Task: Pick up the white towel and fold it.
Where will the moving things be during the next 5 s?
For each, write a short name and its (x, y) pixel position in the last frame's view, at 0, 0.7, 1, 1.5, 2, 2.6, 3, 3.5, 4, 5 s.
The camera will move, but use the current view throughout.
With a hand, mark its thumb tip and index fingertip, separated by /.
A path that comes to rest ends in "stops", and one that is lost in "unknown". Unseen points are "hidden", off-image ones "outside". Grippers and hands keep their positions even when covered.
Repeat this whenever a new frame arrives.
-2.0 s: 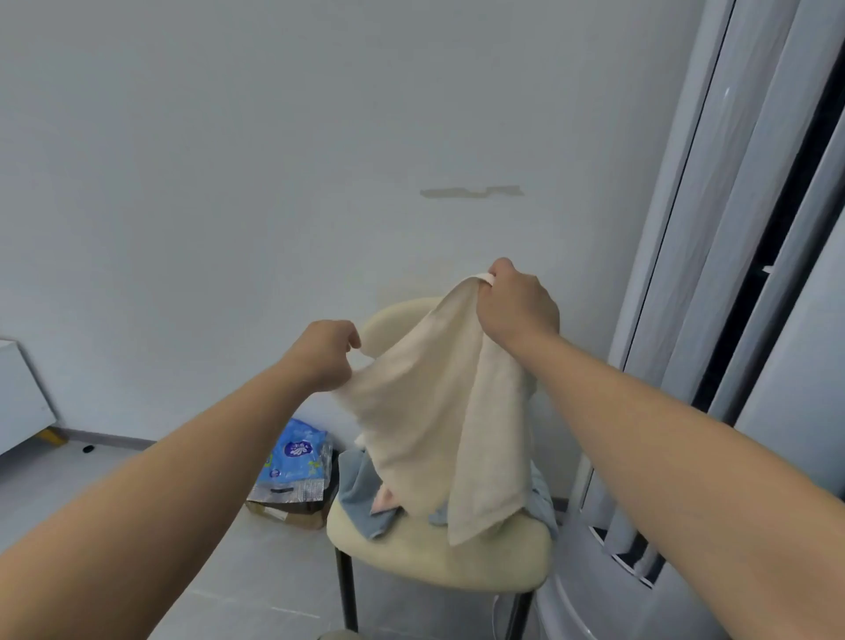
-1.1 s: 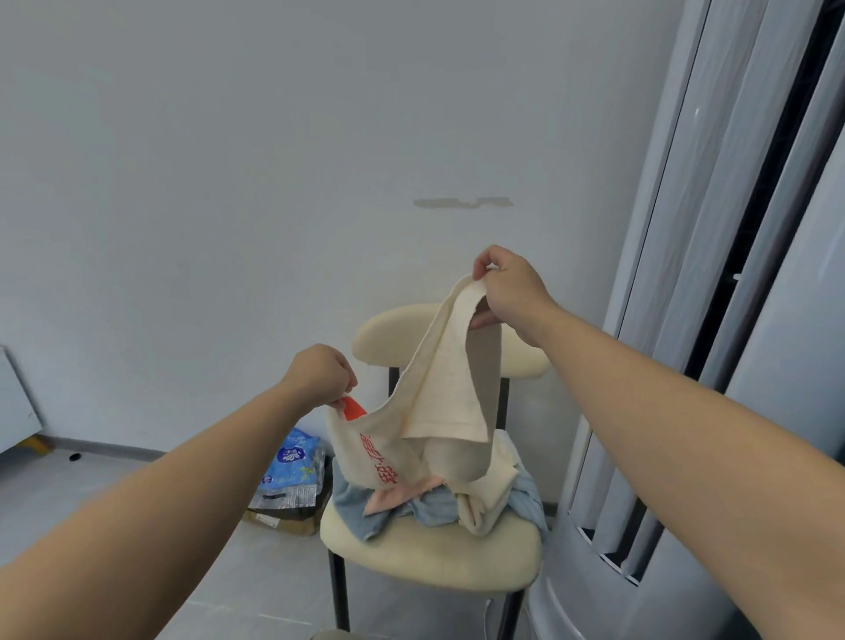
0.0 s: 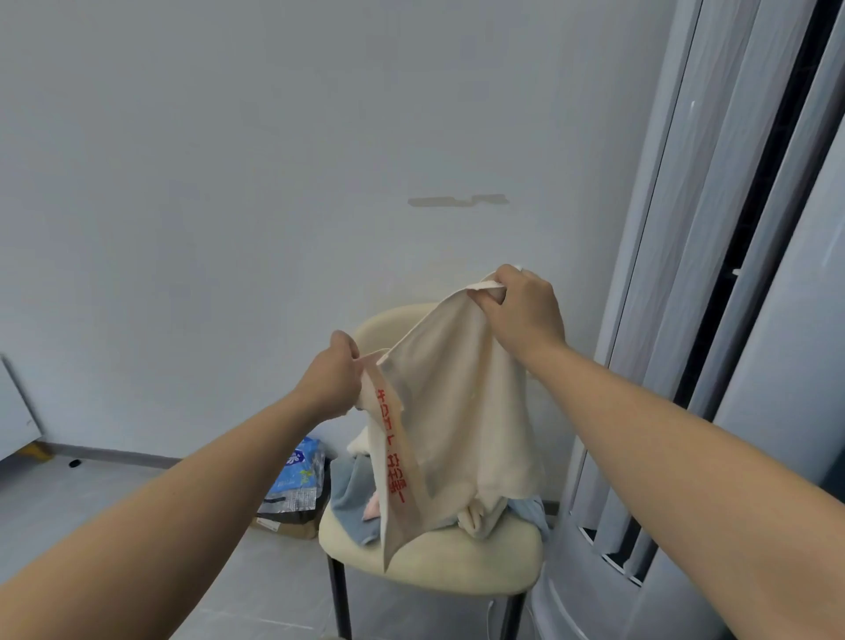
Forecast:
white towel with red stripe: (452, 416) (458, 417) (450, 435) (428, 449) (422, 441) (423, 456) (417, 470) (425, 457) (425, 462) (474, 422)
left hand: (359, 360)/(354, 364) (420, 384)/(416, 387) (381, 361)/(369, 377) (373, 349)/(363, 347) (349, 326)/(362, 328) (394, 343)/(384, 322) (404, 364)/(397, 339) (401, 379)/(400, 392) (407, 369)/(396, 366) (397, 429)/(370, 445)
right hand: (475, 287)/(494, 298) (471, 294)/(489, 302) (487, 333)/(508, 334) (547, 400)/(537, 397) (545, 393)/(539, 391) (461, 389)/(473, 368) (416, 379)/(415, 375) (441, 355)/(438, 351) (443, 323)/(448, 347) (522, 257)/(518, 279)

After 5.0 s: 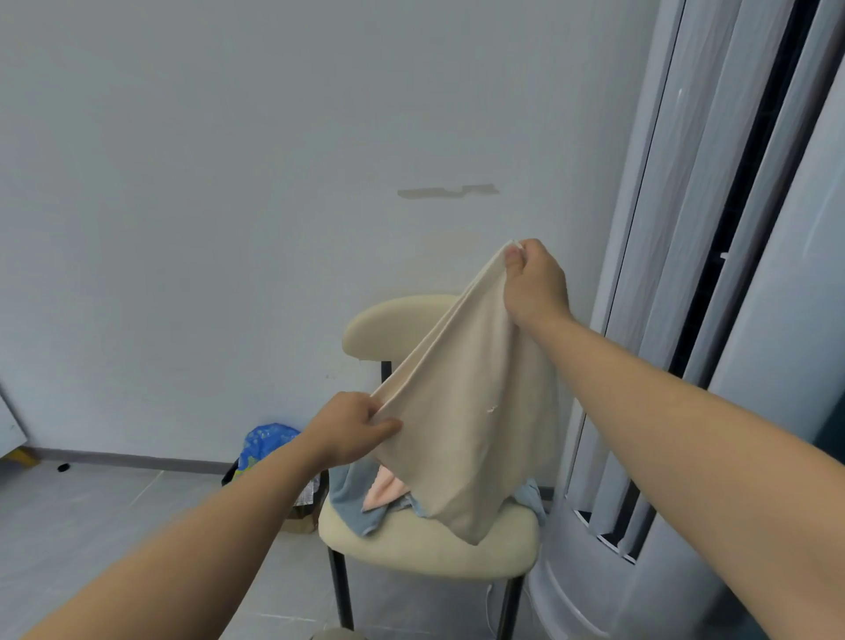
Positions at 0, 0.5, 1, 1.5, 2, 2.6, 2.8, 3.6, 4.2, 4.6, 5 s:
white towel with red stripe: (473, 409) (464, 406) (438, 410) (424, 421) (424, 436) (427, 441) (432, 450) (414, 462) (399, 466) (411, 436) (405, 443)
left hand: (396, 419)/(369, 436) (363, 362)/(363, 370) (335, 326)/(327, 311) (322, 342)/(322, 345) (318, 357)/(322, 363) (318, 349)/(325, 357) (346, 358)/(341, 366) (420, 356)/(421, 361) (402, 365)/(409, 345) (362, 365)/(367, 357) (357, 346)/(363, 364)
right hand: (516, 245)/(512, 266) (570, 274)/(563, 289) (555, 304)/(557, 309) (527, 348)/(536, 345) (511, 365)/(522, 355) (526, 357)/(530, 350) (516, 353)/(521, 348) (433, 369)/(437, 368) (444, 398)/(474, 405) (441, 372)/(466, 383) (451, 349)/(463, 351)

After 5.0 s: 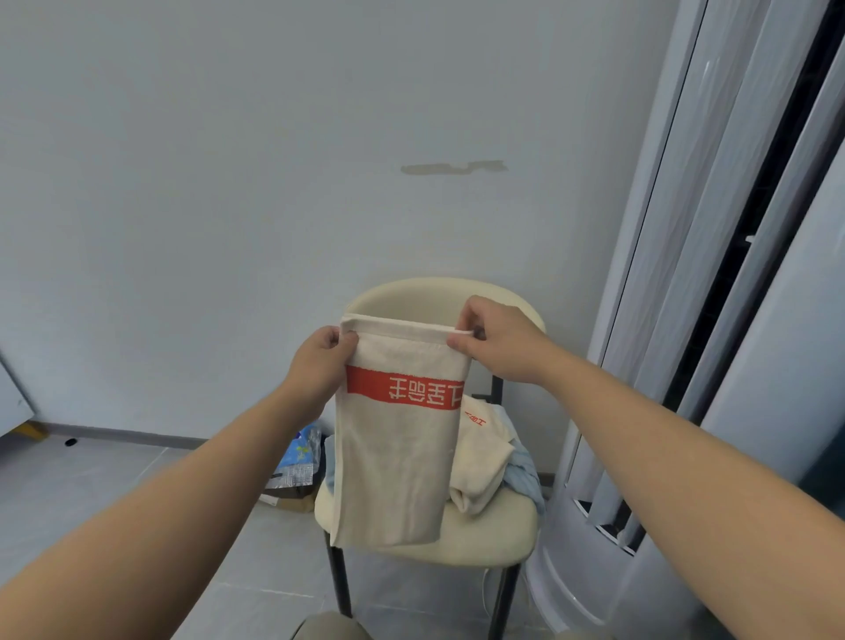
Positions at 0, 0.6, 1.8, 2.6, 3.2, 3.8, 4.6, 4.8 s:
white towel with red stripe: (399, 433) (395, 440) (461, 405) (468, 400) (468, 403) (470, 401) (456, 394) (460, 397)
left hand: (351, 330)/(357, 349) (408, 333)/(413, 346) (397, 478)/(403, 476) (416, 469)/(424, 458) (420, 471)/(402, 420) (405, 474)/(398, 486) (336, 451)/(349, 424) (352, 440)/(359, 434)
right hand: (449, 335)/(462, 338) (414, 329)/(422, 328) (435, 274)/(447, 274) (452, 271)/(466, 269) (459, 272)/(472, 269) (465, 273)/(477, 272) (520, 264)/(531, 283) (527, 259)/(535, 282)

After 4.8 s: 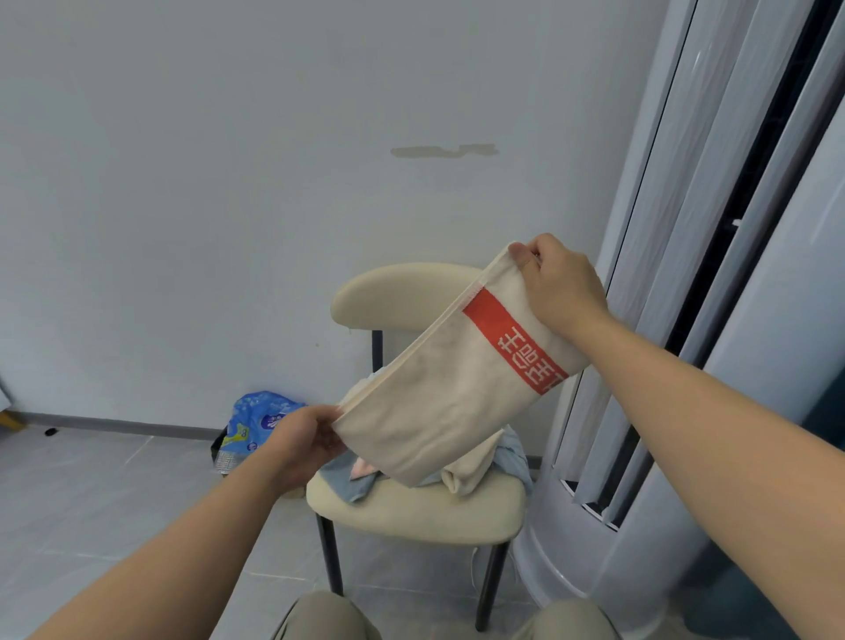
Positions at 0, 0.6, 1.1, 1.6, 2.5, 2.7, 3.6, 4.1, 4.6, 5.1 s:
white towel with red stripe: (453, 379) (453, 364) (443, 368) (424, 412) (431, 470) (431, 468) (436, 447) (432, 472) (424, 481) (419, 456)
left hand: (344, 422)/(351, 417) (371, 424)/(377, 421) (320, 369)/(329, 374) (322, 394)/(325, 403) (351, 504)/(367, 478) (359, 472)/(365, 456) (393, 427)/(395, 386) (418, 437)/(415, 384) (429, 394)/(428, 413) (428, 417)/(425, 423)
right hand: (519, 240)/(527, 264) (484, 217)/(499, 239) (526, 243)/(528, 269) (523, 379)/(520, 379) (522, 487)/(514, 469) (512, 462)/(519, 456) (494, 421)/(485, 385) (440, 449)/(432, 401) (424, 480)/(438, 427) (455, 454)/(462, 423)

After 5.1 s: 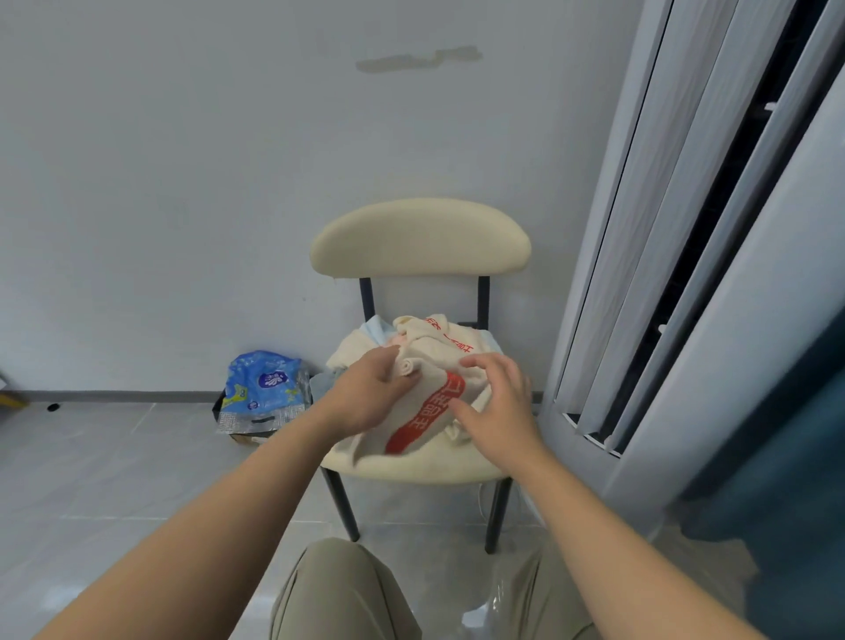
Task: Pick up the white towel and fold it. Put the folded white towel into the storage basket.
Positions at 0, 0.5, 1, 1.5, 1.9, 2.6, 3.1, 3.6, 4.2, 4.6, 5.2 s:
white towel with red stripe: (412, 406) (395, 404) (384, 408) (382, 410) (412, 413) (419, 417) (392, 357) (121, 222) outside outside outside
left hand: (419, 365)/(416, 371) (392, 337)/(397, 332) (391, 331)/(396, 327) (365, 329)/(373, 331) (389, 331)/(387, 348) (379, 377)/(384, 398) (347, 315)/(349, 328) (12, 150)/(36, 179) outside outside outside
right hand: (450, 401)/(456, 368) (431, 404)/(453, 391) (417, 422)/(431, 410) (430, 392)/(426, 383) (475, 363)/(480, 364) (470, 373)/(473, 387) (429, 320)/(433, 331) (176, 156)/(196, 187) outside outside outside

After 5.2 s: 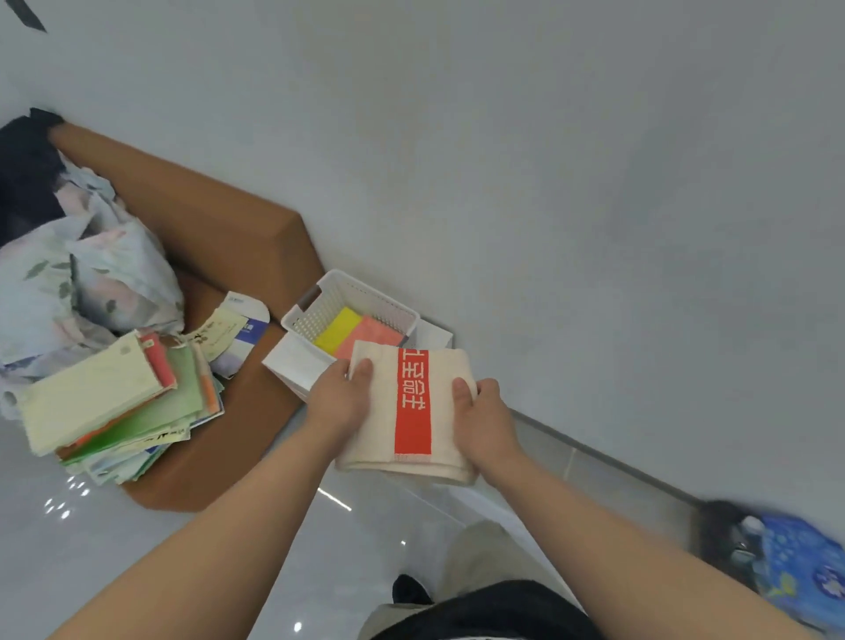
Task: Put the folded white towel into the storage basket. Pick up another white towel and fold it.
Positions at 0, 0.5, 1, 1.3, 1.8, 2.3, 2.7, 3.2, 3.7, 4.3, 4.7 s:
white towel with red stripe: (409, 409) (352, 324) (367, 322) (366, 335) (369, 336) (367, 310) (367, 310) hidden hidden hidden hidden
left hand: (366, 354)/(367, 367) (328, 318)/(339, 297) (341, 321)/(363, 305) (336, 340)/(363, 327) (333, 334)/(361, 327) (354, 315)/(340, 312) (499, 378)/(488, 386) outside outside unknown
right hand: (461, 377)/(464, 391) (373, 318)/(390, 312) (381, 330)/(392, 323) (368, 351)/(379, 343) (361, 352)/(378, 346) (386, 326)/(387, 319) (537, 449)/(536, 433) outside unknown

